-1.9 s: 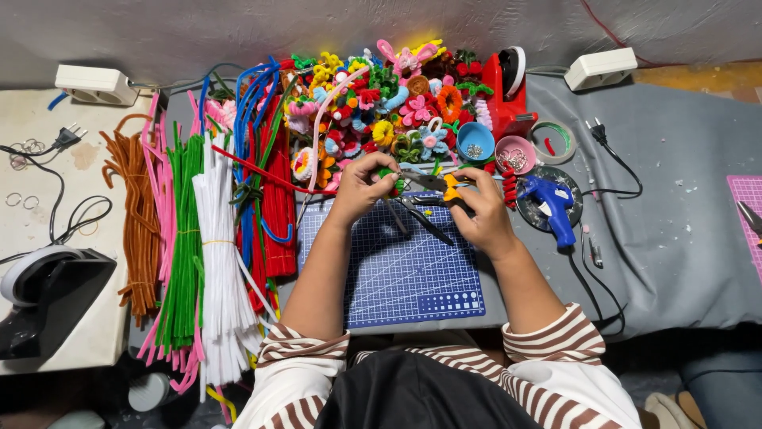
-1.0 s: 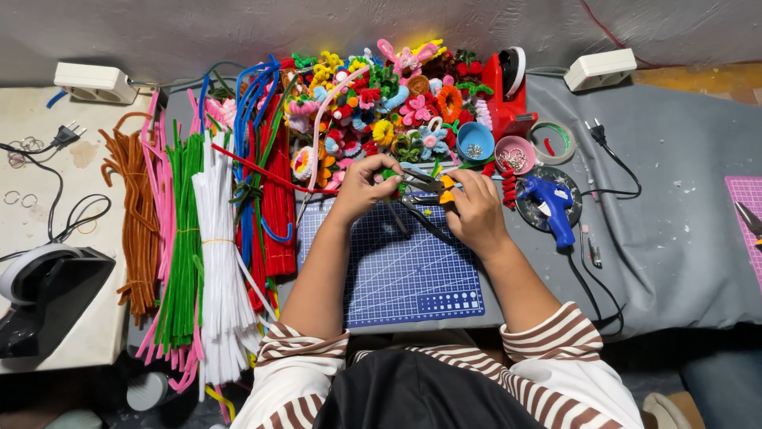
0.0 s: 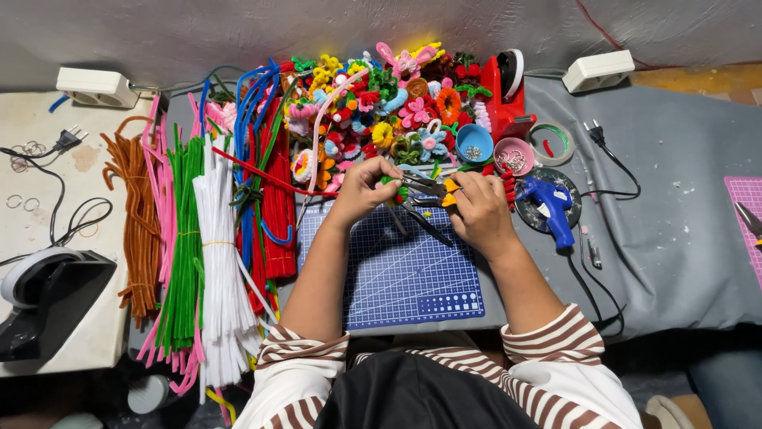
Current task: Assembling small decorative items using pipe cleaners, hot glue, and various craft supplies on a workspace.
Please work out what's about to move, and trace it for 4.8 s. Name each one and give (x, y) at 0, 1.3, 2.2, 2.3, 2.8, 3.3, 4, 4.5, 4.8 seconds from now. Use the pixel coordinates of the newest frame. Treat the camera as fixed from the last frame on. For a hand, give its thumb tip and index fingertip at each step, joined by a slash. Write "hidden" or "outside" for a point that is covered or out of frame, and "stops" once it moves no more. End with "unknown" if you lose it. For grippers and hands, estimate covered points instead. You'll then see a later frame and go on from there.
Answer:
yellow-handled pliers: (444, 192) (445, 198) (496, 233) stops
green pipe cleaner ornament with pom-poms: (396, 189) (397, 195) (429, 194) (421, 189) (389, 227) (394, 214) (397, 237) stops
black-handled cutters: (421, 218) (421, 218) (421, 218) (421, 218) (423, 206) (424, 192) (442, 198) stops
left hand: (403, 184)/(400, 178) (405, 190)/(402, 185) (426, 187)/(423, 176) (415, 175)/(420, 167) (384, 220)/(380, 211) (391, 219)/(386, 186) (394, 234)/(393, 198) (397, 235)/(392, 198) (398, 232)/(398, 206)
right hand: (453, 203)/(456, 195) (455, 205)/(460, 201) (426, 212)/(441, 171) (423, 199)/(428, 172) (396, 231)/(394, 212) (430, 202)/(429, 196) (403, 228)/(398, 221) (401, 222)/(397, 223) (401, 220)/(398, 221)

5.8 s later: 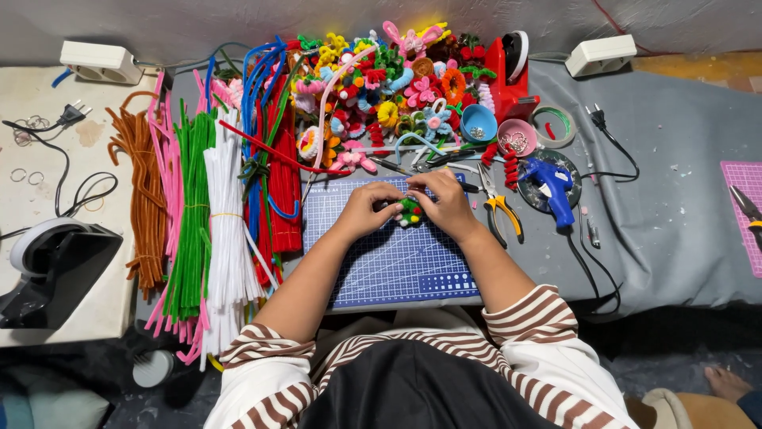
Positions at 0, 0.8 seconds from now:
left hand: (401, 206)/(404, 197) (365, 213)/(369, 198)
right hand: (409, 190)/(406, 183) (406, 219)/(411, 195)

